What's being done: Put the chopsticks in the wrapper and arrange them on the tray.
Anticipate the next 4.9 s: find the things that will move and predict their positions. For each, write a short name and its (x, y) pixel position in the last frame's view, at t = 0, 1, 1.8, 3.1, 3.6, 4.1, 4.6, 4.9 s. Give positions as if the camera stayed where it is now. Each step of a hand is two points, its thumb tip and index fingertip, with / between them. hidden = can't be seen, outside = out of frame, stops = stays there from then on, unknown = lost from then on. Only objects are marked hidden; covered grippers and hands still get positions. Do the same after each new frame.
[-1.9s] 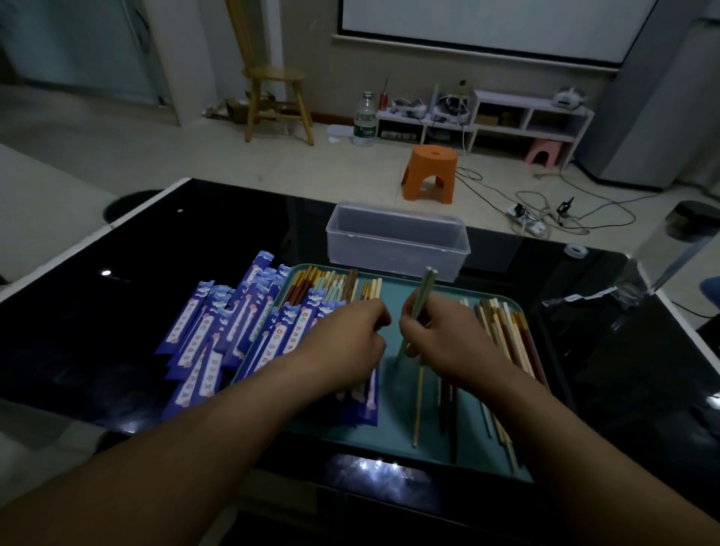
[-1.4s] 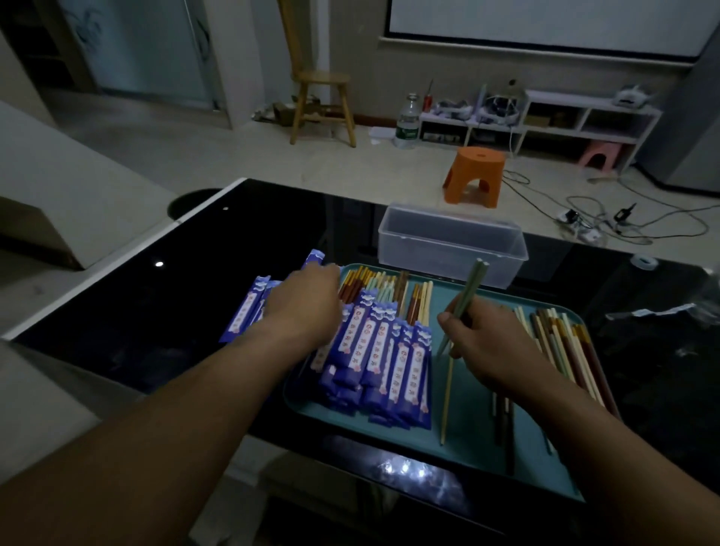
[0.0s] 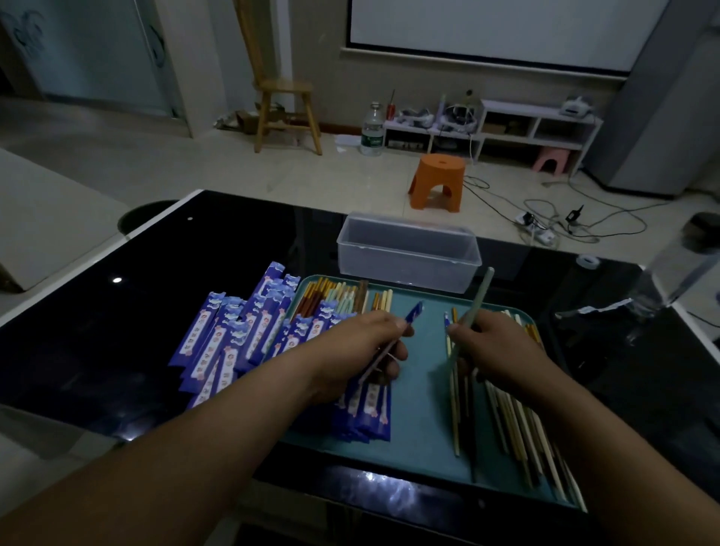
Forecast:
pale green chopstick pair: (471, 314) (475, 295) (415, 319) hidden hidden hidden hidden hidden
blue chopstick wrapper: (388, 347) (384, 369) (376, 367) hidden hidden hidden hidden hidden
pale green chopstick pair: hidden hidden hidden hidden (465, 368) (459, 366) (457, 354) (472, 340)
left hand: (398, 321)/(410, 337) (408, 341)/(423, 362) (402, 335)/(413, 353) (412, 319)/(413, 321) (466, 366)/(458, 360) (456, 377)/(442, 372) (458, 365)/(434, 369) (465, 353)/(457, 362)
right hand: (452, 325)/(455, 342) (459, 288)/(452, 300) (427, 306)/(413, 291) (447, 338)/(441, 351) (472, 365)/(469, 368) (466, 368)/(478, 373) (468, 363)/(472, 370) (462, 342)/(456, 350)

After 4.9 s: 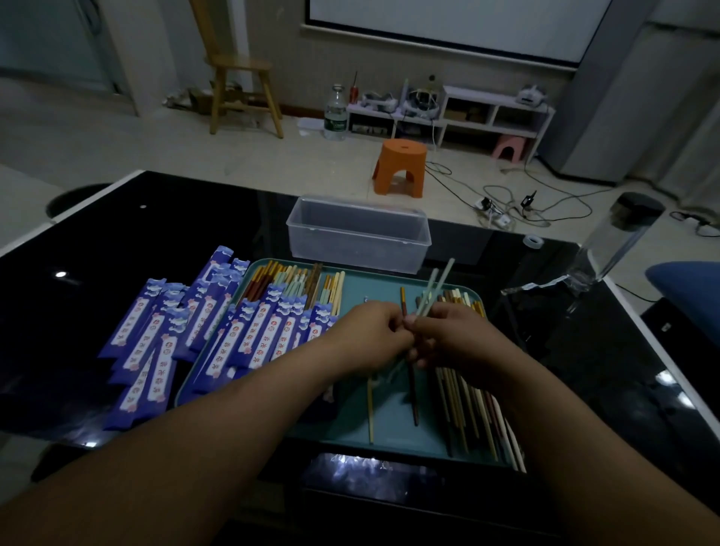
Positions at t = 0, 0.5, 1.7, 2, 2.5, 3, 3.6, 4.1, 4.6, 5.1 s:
pale green chopstick pair: (419, 317) (417, 306) (339, 296) (340, 298) (344, 301) (401, 297) (422, 271) (376, 297) (353, 298) (297, 243)
blue chopstick wrapper: hidden hidden hidden hidden (197, 286) (314, 294) (323, 313) (324, 352) (319, 350) (309, 312)
left hand: (410, 330)/(403, 339) (377, 327)/(373, 323) (208, 302)/(196, 295) (210, 305)/(196, 304) (208, 278)/(195, 280) (332, 281)/(331, 296) (349, 315)/(342, 309) (351, 322)/(344, 329) (344, 315)/(341, 323) (309, 273)/(317, 269)
right hand: (408, 320)/(403, 328) (392, 322)/(402, 325) (333, 273)/(330, 298) (335, 275)/(332, 300) (339, 277)/(337, 301) (397, 272)/(391, 295) (429, 247)/(417, 265) (395, 261)/(390, 265) (368, 283)/(351, 275) (319, 317)/(314, 332)

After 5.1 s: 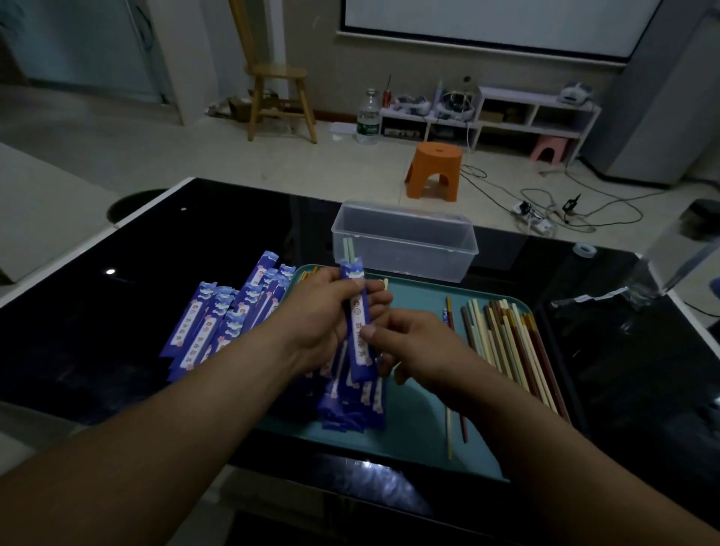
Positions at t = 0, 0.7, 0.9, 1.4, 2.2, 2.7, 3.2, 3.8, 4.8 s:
pale green chopstick pair: (350, 252) (341, 298) (341, 298) hidden hidden hidden hidden hidden hidden
blue chopstick wrapper: (359, 321) (329, 352) (329, 352) hidden hidden hidden hidden hidden hidden
pale green chopstick pair: hidden hidden hidden hidden (482, 374) (471, 360) (466, 363) (474, 304) (428, 311)
left hand: (359, 281)/(367, 278) (321, 263)/(327, 268) (330, 267)/(336, 276) (443, 345)/(449, 342) (471, 388)/(464, 377) (462, 382)/(458, 364) (454, 371)/(454, 361) (454, 327)/(455, 337) (335, 297)/(340, 300)
right hand: (371, 326)/(365, 342) (363, 342)/(366, 363) (371, 341)/(375, 359) (500, 353)/(495, 359) (483, 348)/(485, 350) (462, 360)/(483, 366) (458, 361)/(474, 365) (464, 287)/(465, 306) (413, 293)/(422, 315)

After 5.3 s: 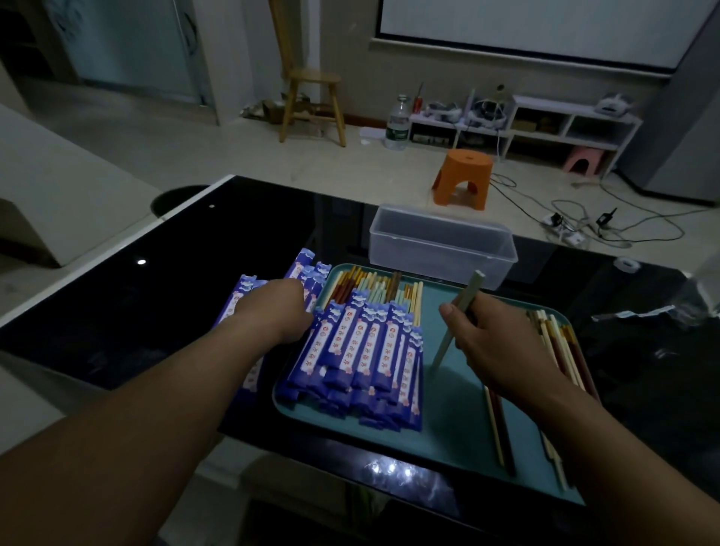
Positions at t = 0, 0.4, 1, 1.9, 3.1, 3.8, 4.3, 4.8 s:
pale green chopstick pair: (456, 323) (463, 322) (491, 331) (542, 290) (465, 322) (410, 268) (342, 286) (342, 286)
blue chopstick wrapper: (287, 295) (291, 293) (416, 322) (433, 329) (426, 362) (389, 333) (324, 332) (331, 334)
left hand: (309, 310)/(296, 306) (307, 288)/(296, 295) (422, 290)/(437, 321) (454, 335)/(450, 329) (443, 338)/(440, 346) (395, 296)/(396, 307) (328, 304)/(318, 312) (343, 299)/(323, 306)
right hand: (445, 304)/(450, 327) (450, 302)/(457, 325) (473, 313)/(479, 337) (540, 272)/(520, 288) (471, 305)/(457, 293) (407, 317)/(403, 338) (405, 314)/(399, 332) (407, 316)/(404, 337)

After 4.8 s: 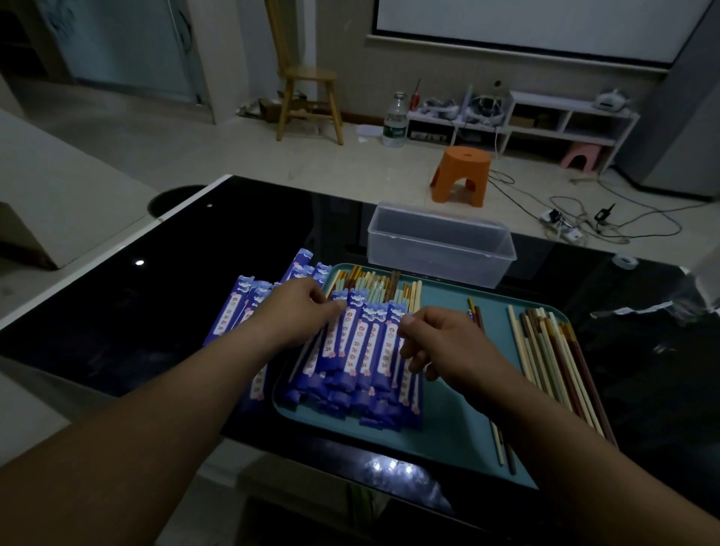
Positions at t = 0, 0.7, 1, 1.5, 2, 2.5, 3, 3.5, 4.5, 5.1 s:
blue chopstick wrapper: (330, 334) (317, 347) stops
light wooden chopstick pair: (522, 349) (522, 349) (522, 349) (522, 349) (522, 349) (522, 349) (522, 359) (513, 354) (544, 252) (464, 295)
left hand: (341, 300)/(322, 307) (317, 311)/(306, 315) (325, 306)/(311, 318) (323, 302)/(309, 311) (376, 293)/(380, 297) (428, 316)/(430, 316) (508, 399)/(495, 384) (509, 393)/(504, 377) (497, 355)/(491, 353) (292, 302)/(289, 303)
right hand: (406, 316)/(403, 337) (404, 322)/(400, 342) (402, 325)/(399, 344) (402, 327)/(400, 345) (432, 319)/(428, 332) (493, 368)/(495, 368) (522, 371)/(538, 373) (516, 369)/(534, 373) (517, 274)/(518, 285) (442, 319)/(447, 336)

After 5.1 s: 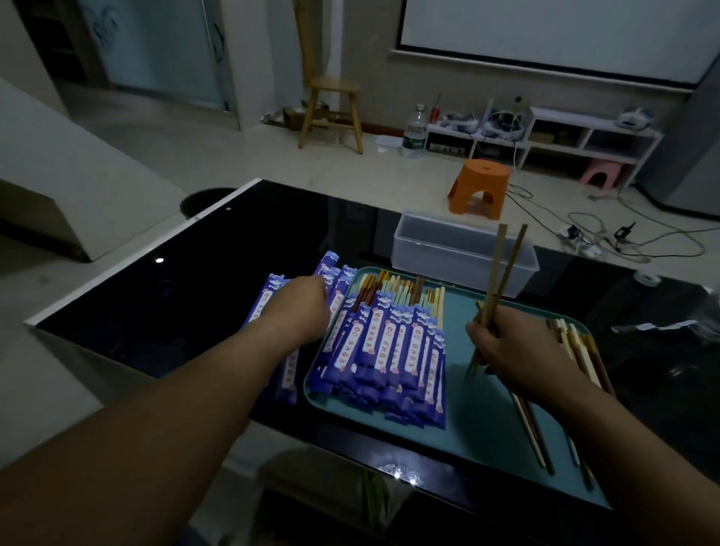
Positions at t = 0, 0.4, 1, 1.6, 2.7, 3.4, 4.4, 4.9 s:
light wooden chopstick pair: (493, 299) (493, 301) (507, 291) (508, 306) (656, 275) (567, 302) (445, 280) (427, 291)
blue chopstick wrapper: hidden (314, 304) (341, 279) (427, 312) (481, 336) (482, 382) (403, 327) (389, 343)
left hand: (321, 300)/(319, 301) (324, 308)/(317, 315) (354, 268)/(343, 273) (462, 290)/(452, 313) (516, 335)/(499, 336) (516, 350)/(514, 360) (428, 298)/(422, 308) (410, 301)/(394, 316)
right hand: (468, 323)/(472, 338) (470, 324)/(474, 340) (475, 311)/(475, 327) (469, 328)/(474, 344) (595, 273)/(571, 284) (567, 285)/(542, 300) (517, 310)/(508, 316) (539, 315)/(529, 321)

